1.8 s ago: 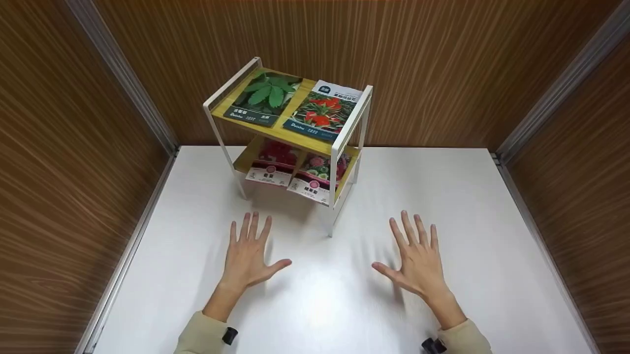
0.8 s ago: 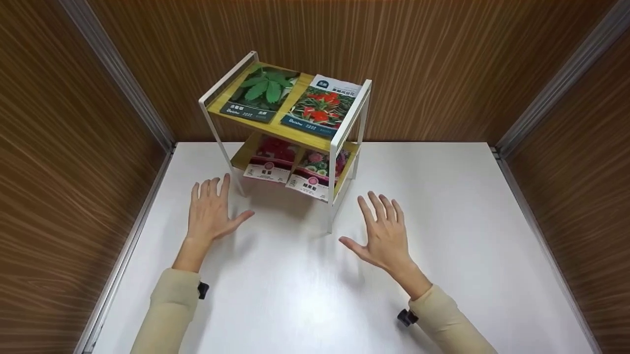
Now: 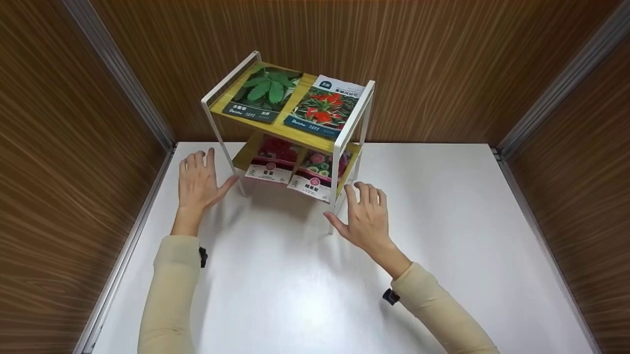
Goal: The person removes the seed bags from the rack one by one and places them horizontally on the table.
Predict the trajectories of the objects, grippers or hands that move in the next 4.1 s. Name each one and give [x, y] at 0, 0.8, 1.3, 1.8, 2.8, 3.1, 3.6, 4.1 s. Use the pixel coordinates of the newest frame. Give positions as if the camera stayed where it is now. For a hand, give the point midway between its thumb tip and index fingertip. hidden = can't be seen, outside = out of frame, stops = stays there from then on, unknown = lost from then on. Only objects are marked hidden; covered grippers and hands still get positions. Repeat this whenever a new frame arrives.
left hand: [230, 162] [229, 150] [231, 150] stops

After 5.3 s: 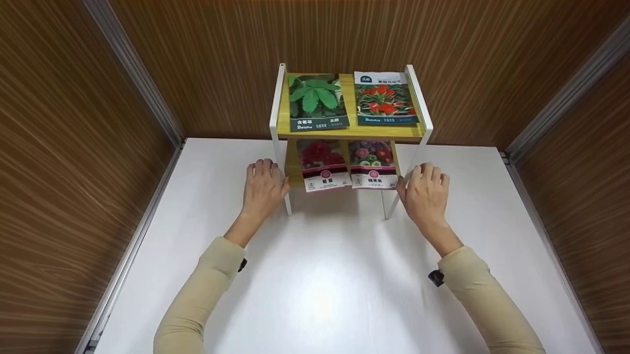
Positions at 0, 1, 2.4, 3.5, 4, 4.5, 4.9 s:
left hand: [285, 169] [286, 169] [287, 170] [292, 161] [303, 144] [313, 135] [313, 128]
right hand: [414, 174] [415, 175] [414, 176] [396, 177] [369, 161] [350, 141] [340, 129]

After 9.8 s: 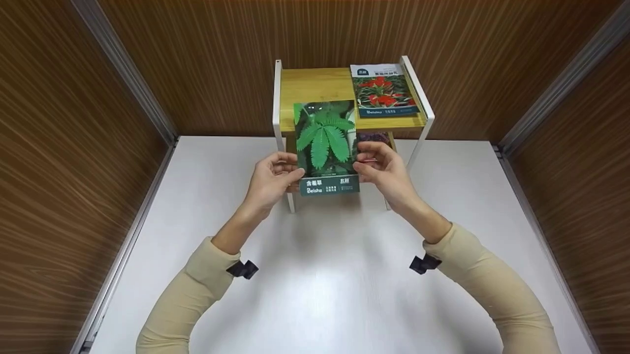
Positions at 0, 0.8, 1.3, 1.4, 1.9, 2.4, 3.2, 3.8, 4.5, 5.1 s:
green leaf seed bag: [326, 147] [326, 163] [324, 177] [323, 181] [316, 197] [316, 212] [305, 231] [295, 240] [283, 245] [272, 246]
left hand: [307, 165] [305, 177] [302, 189] [301, 191] [296, 205] [296, 220] [287, 238] [277, 245] [266, 249] [256, 251]
right hand: [362, 154] [358, 168] [355, 183] [354, 187] [348, 201] [345, 217] [332, 234] [321, 241] [310, 246] [299, 249]

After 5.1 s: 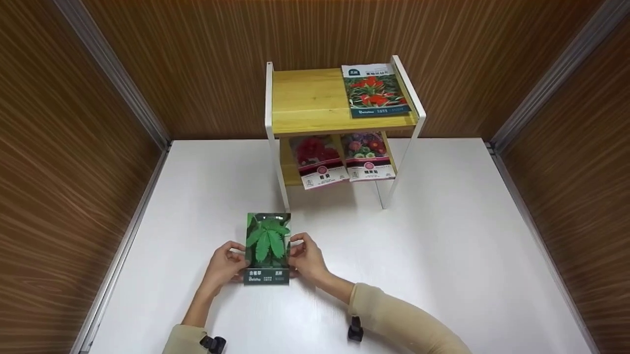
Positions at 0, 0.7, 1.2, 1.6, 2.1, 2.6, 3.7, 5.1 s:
green leaf seed bag: [268, 249] [259, 251] [253, 250] [248, 251] [245, 252] [245, 253] [238, 249] [238, 249]
left hand: [253, 254] [244, 256] [238, 255] [234, 255] [232, 256] [230, 257] [261, 229] [327, 166]
right hand: [296, 250] [286, 253] [280, 253] [275, 251] [274, 253] [274, 255] [295, 232] [357, 170]

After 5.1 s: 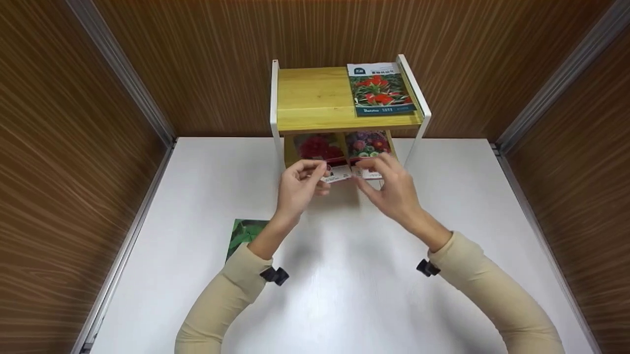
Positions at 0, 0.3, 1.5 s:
left hand: [331, 164] [341, 148] [356, 128]
right hand: [362, 169] [376, 143] [376, 114]

